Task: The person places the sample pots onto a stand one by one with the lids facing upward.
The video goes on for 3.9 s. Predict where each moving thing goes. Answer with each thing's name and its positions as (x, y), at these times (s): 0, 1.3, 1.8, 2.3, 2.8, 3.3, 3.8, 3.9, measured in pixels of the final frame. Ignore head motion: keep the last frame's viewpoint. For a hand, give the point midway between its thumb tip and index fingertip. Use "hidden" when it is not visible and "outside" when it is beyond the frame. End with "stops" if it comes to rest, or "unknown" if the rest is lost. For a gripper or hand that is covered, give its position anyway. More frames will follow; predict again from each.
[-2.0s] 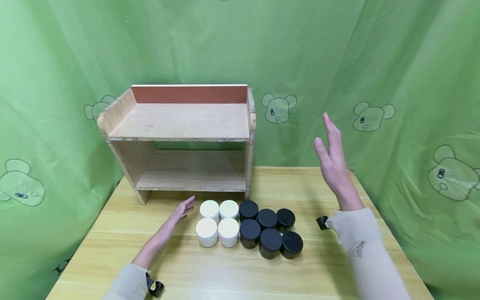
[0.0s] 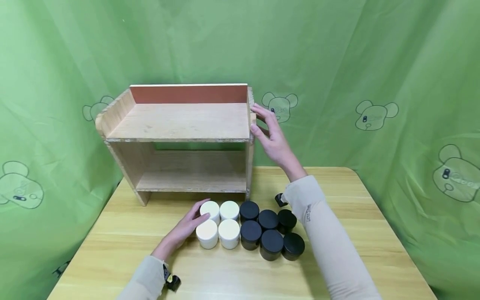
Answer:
white sample pot: (210, 212) (209, 211) (206, 210) (204, 204) (200, 192) (194, 169) (183, 141) (182, 136)
left hand: (221, 206) (220, 205) (218, 204) (215, 198) (211, 185) (204, 163) (193, 135) (190, 129)

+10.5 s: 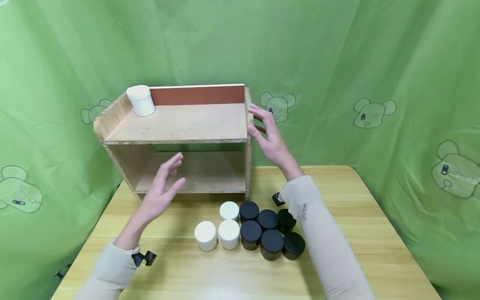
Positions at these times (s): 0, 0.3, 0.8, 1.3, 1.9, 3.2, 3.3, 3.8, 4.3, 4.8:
white sample pot: (206, 236) (206, 236) (206, 236) (206, 236) (207, 235) (205, 224) (204, 223) (204, 219) (203, 210) (198, 198)
left hand: (195, 166) (207, 188) (219, 212) (221, 228) (223, 232) (221, 220) (222, 218) (220, 216) (219, 205) (212, 193)

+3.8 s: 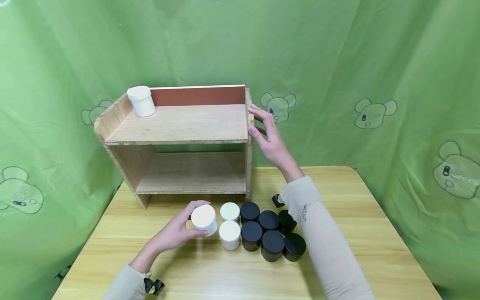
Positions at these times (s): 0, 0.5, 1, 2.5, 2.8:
white sample pot: (204, 220) (203, 210) (198, 199) (170, 133) (163, 122)
left hand: (221, 217) (220, 206) (213, 194) (183, 129) (177, 117)

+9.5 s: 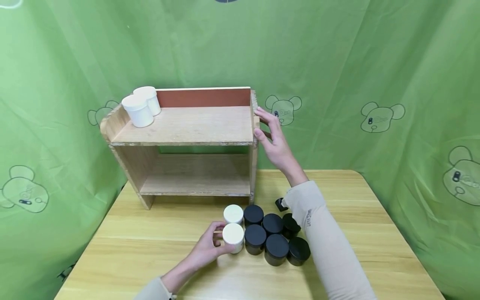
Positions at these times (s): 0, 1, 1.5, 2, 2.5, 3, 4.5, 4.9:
white sample pot: (233, 238) (233, 237) (231, 236) (228, 226) (221, 215) (213, 204) (181, 128) (175, 115)
left hand: (244, 234) (247, 236) (245, 234) (242, 225) (237, 213) (228, 201) (194, 124) (189, 111)

